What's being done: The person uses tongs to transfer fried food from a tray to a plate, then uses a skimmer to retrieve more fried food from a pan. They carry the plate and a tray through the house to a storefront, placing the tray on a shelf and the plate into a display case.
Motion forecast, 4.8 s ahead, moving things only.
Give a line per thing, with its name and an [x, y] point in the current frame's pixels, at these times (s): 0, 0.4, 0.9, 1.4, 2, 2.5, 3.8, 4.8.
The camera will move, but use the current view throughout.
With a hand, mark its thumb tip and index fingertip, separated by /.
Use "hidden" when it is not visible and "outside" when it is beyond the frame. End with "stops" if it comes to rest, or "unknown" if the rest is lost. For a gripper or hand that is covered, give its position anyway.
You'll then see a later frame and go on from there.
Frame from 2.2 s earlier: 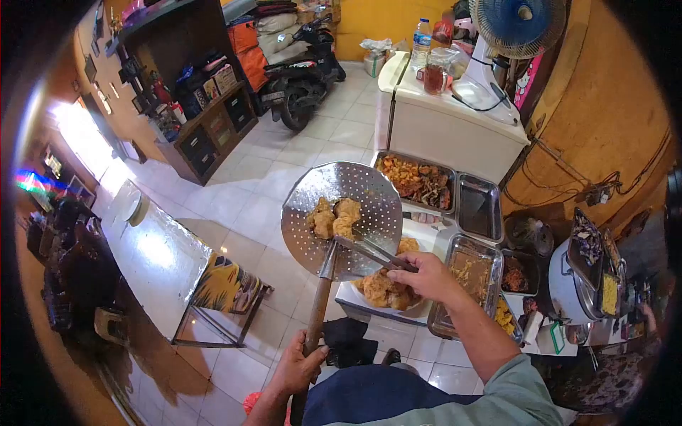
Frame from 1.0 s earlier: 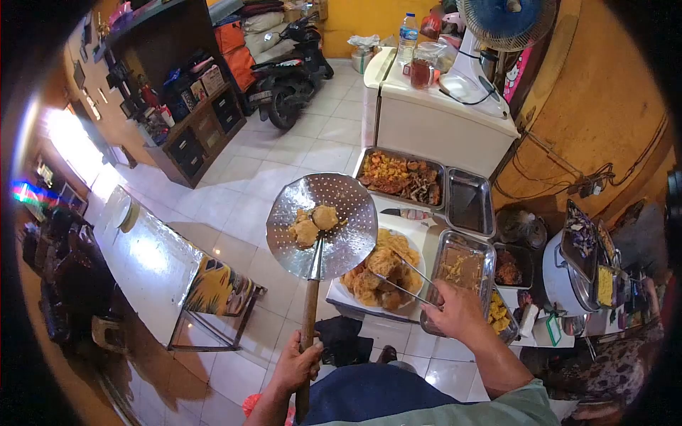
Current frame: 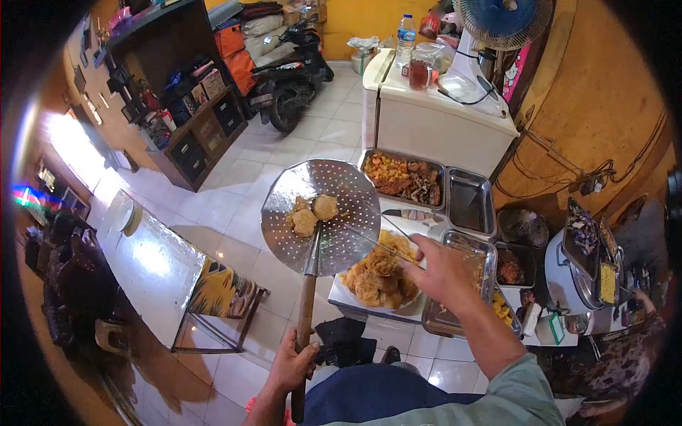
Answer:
metal skimmer with wooden handle: [318, 236] [323, 242] [305, 235] [296, 243] [308, 235] [322, 239] [365, 212] [360, 231]
metal tongs: [392, 241] [365, 240] [415, 237] [390, 238] [432, 252] [430, 254] [472, 245] [414, 240]
round golden fried piece: [325, 207] [336, 214] [376, 216] [363, 237] [388, 240] [388, 240] hidden hidden
craggy golden fried piece: [304, 220] [311, 225] [292, 220] [282, 230] [296, 220] [309, 226] [352, 202] [376, 207]
left hand: [319, 345]/[313, 334] [318, 354]/[311, 341] [309, 343]/[303, 332] [304, 342]/[298, 334] [303, 337]/[301, 328] [322, 343]/[317, 333] [336, 334]/[336, 322] [340, 349]/[332, 336]
right hand: [406, 264]/[415, 242] [388, 251]/[393, 231] [435, 260]/[439, 241] [417, 252]/[422, 237] [453, 273]/[455, 264] [452, 274]/[450, 268] [480, 278]/[483, 261] [435, 268]/[442, 247]

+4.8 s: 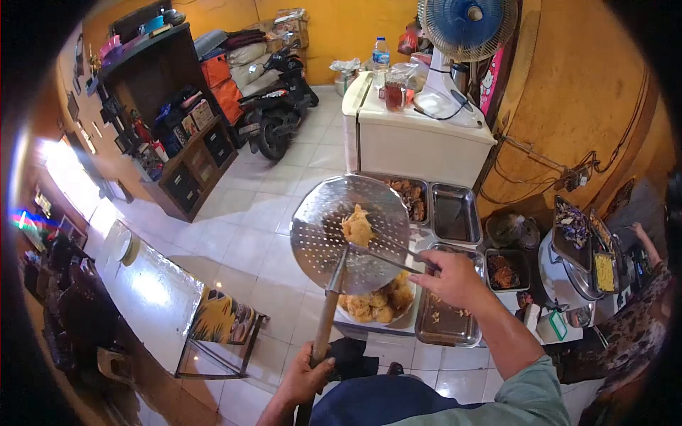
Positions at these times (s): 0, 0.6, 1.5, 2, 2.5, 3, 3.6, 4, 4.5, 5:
metal skimmer with wooden handle: [345, 251] [305, 249] [325, 221] [490, 253] [535, 338] [570, 363] [580, 323] [574, 315] [575, 313] [586, 311]
metal tongs: [394, 256] [408, 282] [462, 268] [530, 334] [551, 402] [563, 419] [568, 419] [582, 395] [586, 384] [586, 377]
craggy golden fried piece: [357, 228] [373, 266] hidden hidden hidden hidden hidden hidden hidden hidden
left hand: [334, 362]/[327, 351] [312, 351]/[306, 342] [331, 349]/[327, 331] [468, 343]/[467, 340] [502, 380]/[502, 377] [565, 388]/[561, 387] [582, 345]/[580, 345] [575, 341]/[571, 336] [574, 341]/[572, 332] [587, 345]/[590, 332]
right hand: [417, 280]/[422, 260] [426, 302]/[436, 287] [479, 298]/[481, 285] [539, 349]/[536, 348] [549, 409]/[540, 409] [565, 422]/[558, 423] [573, 418]/[566, 422] [589, 396]/[583, 399] [594, 387]/[589, 391] [590, 384]/[589, 383]

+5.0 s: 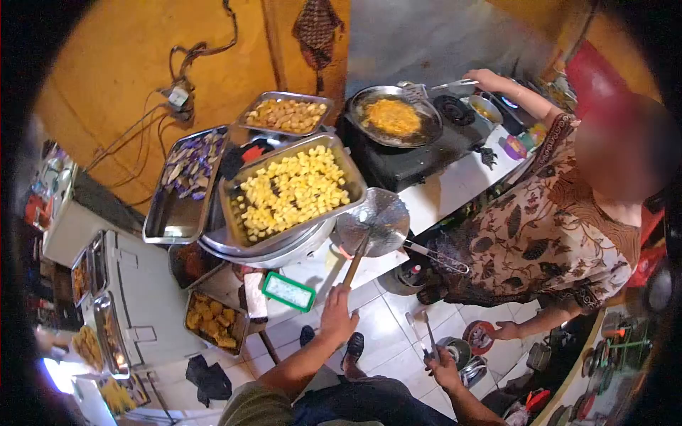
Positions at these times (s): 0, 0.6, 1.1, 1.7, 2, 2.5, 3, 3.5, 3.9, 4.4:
metal tongs: [426, 335] [331, 315] [290, 284] stops
large steel tray with crumbs: [111, 334] [111, 334] [111, 334] [111, 334] [111, 334] [111, 334] [111, 334] [112, 337] [120, 337] [92, 288]
left hand: [355, 312]/[346, 290] [278, 420]/[261, 413] [262, 414]/[247, 406] [249, 403]/[238, 398] [258, 410]/[247, 405] outside outside outside outside [141, 402]/[143, 401]
right hand: [424, 362]/[430, 352] [337, 330]/[336, 309] [309, 291]/[297, 278] [304, 292]/[297, 274] [309, 298]/[301, 281] [245, 343]/[235, 339] [154, 373]/[151, 364] [124, 361]/[129, 354] [135, 361]/[140, 355] [94, 322]/[98, 316]

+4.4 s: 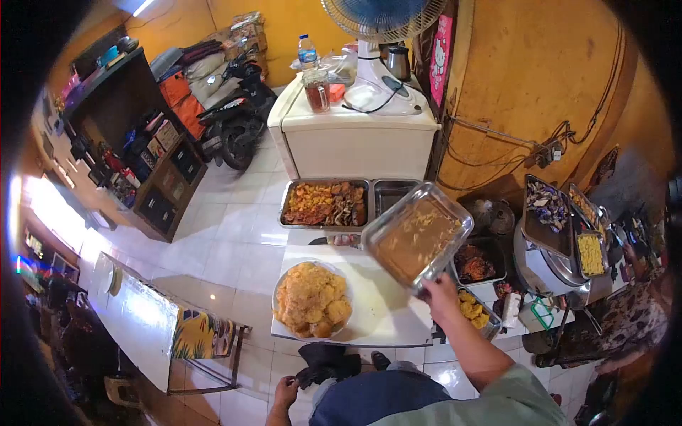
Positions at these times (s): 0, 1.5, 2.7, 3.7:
white plate of fried food: [312, 299] [312, 299] [312, 299] [304, 320]
large steel tray with crumbs: [418, 235] [406, 211] stops
small steel tray of yellow food: [474, 313] [473, 319] [471, 305] [412, 340]
left hand: [298, 381]/[293, 377] [291, 385]/[286, 378] [266, 344]/[267, 338] [281, 340]/[285, 321]
right hand: [424, 279]/[427, 274] [466, 351]/[478, 335] [468, 315]/[464, 313] [350, 320]/[345, 313]

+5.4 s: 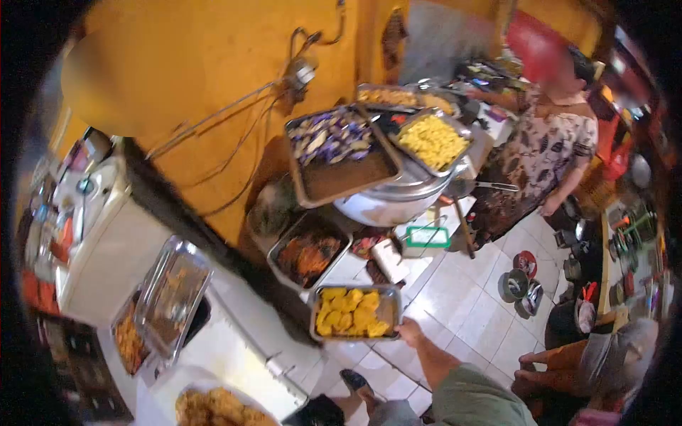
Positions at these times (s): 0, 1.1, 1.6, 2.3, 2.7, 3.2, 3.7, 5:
small steel tray of yellow food: [356, 312] outside outside hidden hidden hidden hidden hidden
right hand: [395, 329]/[394, 324] outside outside [82, 396]/[83, 397] [84, 401]/[85, 401] unknown

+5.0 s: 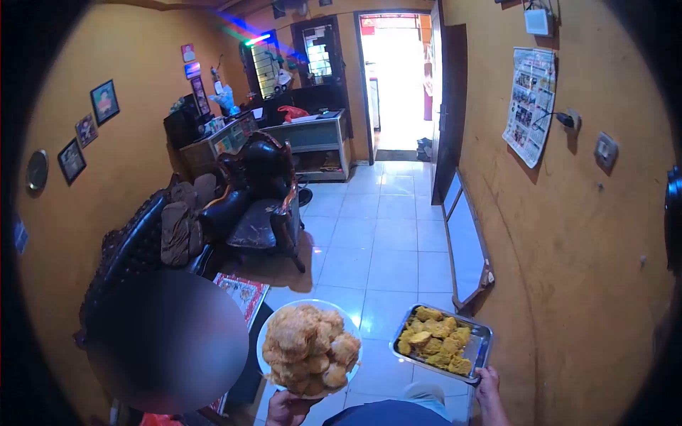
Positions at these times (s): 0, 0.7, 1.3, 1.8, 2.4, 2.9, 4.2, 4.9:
white plate of fried food: hidden [363, 195] [377, 136] [383, 116] [391, 101] [391, 95] [357, 89] [332, 88]
small steel tray of yellow food: [441, 342] [431, 192] [420, 142] [416, 125] [422, 119] [413, 103] [362, 96] [336, 96]
right hand: [477, 370]/[478, 365] [456, 206]/[456, 204] [434, 146]/[435, 148] [429, 131]/[429, 132] [430, 120]/[435, 125] [422, 103]/[424, 104] [370, 94]/[369, 96] [341, 95]/[340, 96]

